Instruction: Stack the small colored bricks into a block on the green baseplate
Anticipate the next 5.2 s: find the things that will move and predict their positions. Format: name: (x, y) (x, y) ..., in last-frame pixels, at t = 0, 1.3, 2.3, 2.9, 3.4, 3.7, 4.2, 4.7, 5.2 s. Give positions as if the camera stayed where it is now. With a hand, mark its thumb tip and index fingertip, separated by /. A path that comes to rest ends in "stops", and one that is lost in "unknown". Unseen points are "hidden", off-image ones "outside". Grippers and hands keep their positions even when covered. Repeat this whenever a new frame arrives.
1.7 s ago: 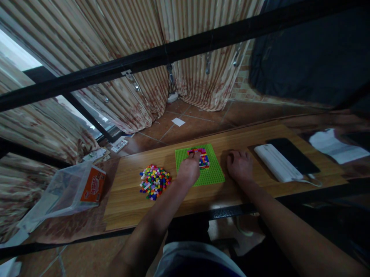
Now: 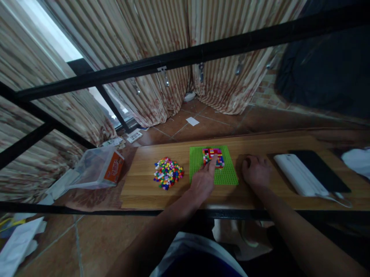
small pink brick: hidden (195, 169) (208, 152) (208, 152) hidden hidden hidden hidden hidden
left hand: (208, 176)/(217, 156) (194, 171)/(198, 170) (208, 163)/(211, 154) (207, 163)/(210, 152) (206, 166)/(212, 153) (206, 167)/(213, 153) (204, 169)/(210, 156) (181, 174)/(183, 173) (187, 171)/(189, 172)

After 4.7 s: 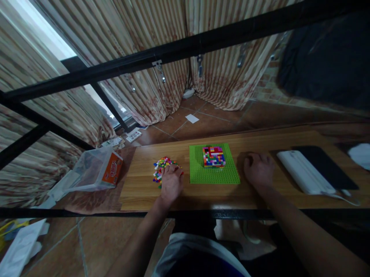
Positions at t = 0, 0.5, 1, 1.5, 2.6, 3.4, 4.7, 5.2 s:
small red brick: (182, 174) (188, 170) (207, 161) (209, 161) (208, 161) hidden hidden hidden
small colored brick: hidden hidden hidden hidden hidden hidden (194, 170) (208, 161)
left hand: (181, 175)/(183, 173) (187, 171)/(189, 172) (206, 162)/(209, 162) (208, 161)/(209, 161) (206, 165)/(210, 162) (172, 183)/(174, 181) (192, 172)/(194, 171) (207, 161)/(208, 161)

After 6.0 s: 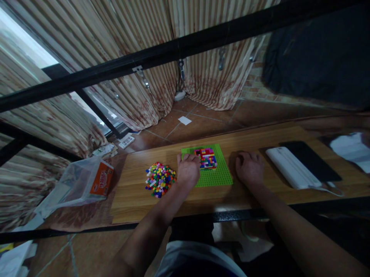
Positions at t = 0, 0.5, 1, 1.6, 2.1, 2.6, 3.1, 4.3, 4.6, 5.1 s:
small yellow brick: hidden hidden hidden hidden hidden hidden hidden hidden (178, 173) (218, 174)
left hand: (199, 163)/(200, 165) (198, 165)/(199, 162) (195, 173)/(198, 156) (196, 174)/(202, 157) (140, 179)/(135, 169) (151, 168)/(151, 162) (158, 162)/(163, 164) (169, 182)/(158, 173) (170, 173)/(160, 166) (161, 172)/(160, 166)
right hand: (239, 159)/(240, 155) (238, 159)/(239, 155) (239, 159)/(239, 155) (239, 159)/(239, 155) (239, 159)/(239, 155) (186, 187)/(183, 179) (178, 183)/(174, 180) (180, 173)/(178, 175) (180, 173)/(178, 176) (218, 174)/(216, 172)

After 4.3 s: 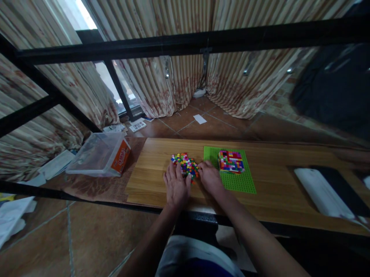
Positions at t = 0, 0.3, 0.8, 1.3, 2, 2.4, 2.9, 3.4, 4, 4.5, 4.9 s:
small yellow brick: hidden (199, 168) (244, 179) (233, 167) (231, 166) (231, 166) hidden hidden hidden hidden hidden
small orange brick: hidden hidden (201, 176) (201, 176) (201, 176) (201, 176) (201, 176) (201, 176) (196, 185) (212, 180) (231, 171)
left hand: (189, 175)/(179, 163) (191, 166)/(182, 157) (184, 163)/(181, 157) (185, 162)/(183, 157) stops
right hand: (200, 169)/(197, 170) (202, 168)/(198, 171) (245, 179)/(241, 177) (236, 167)/(230, 169) (234, 166)/(229, 170) (234, 166)/(231, 169) (234, 169)/(229, 170) (232, 180)/(227, 176) (197, 185)/(195, 185) (214, 182)/(211, 180) (233, 172)/(229, 171)

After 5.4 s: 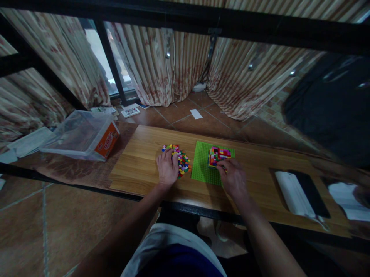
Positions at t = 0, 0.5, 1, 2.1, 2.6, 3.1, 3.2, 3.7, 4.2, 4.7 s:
small red brick: hidden hidden hidden (182, 172) (200, 169) (215, 164) (216, 164) (217, 163) hidden hidden
right hand: (219, 165)/(216, 166) (220, 165)/(217, 166) (222, 168)/(216, 165) (186, 172)/(185, 172) (201, 171)/(199, 171) (217, 164)/(216, 164) (218, 164)/(216, 165) (219, 166)/(216, 165) (220, 168)/(216, 165) (194, 173)/(192, 171)

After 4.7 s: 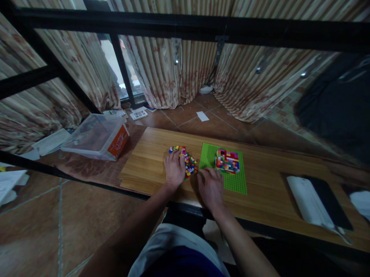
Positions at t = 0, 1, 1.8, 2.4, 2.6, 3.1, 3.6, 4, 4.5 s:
small colored brick: hidden (208, 170) (221, 165) (221, 165) hidden hidden hidden hidden hidden
small orange-red brick: hidden hidden hidden hidden hidden hidden (195, 169) (199, 168) (217, 171)
right hand: (201, 174)/(198, 172) (210, 172)/(208, 171) (223, 166)/(221, 166) (223, 167)/(220, 165) (223, 169)/(220, 166) (224, 172)/(219, 165) (197, 169)/(192, 169) (200, 168)/(196, 169) (218, 173)/(215, 172)

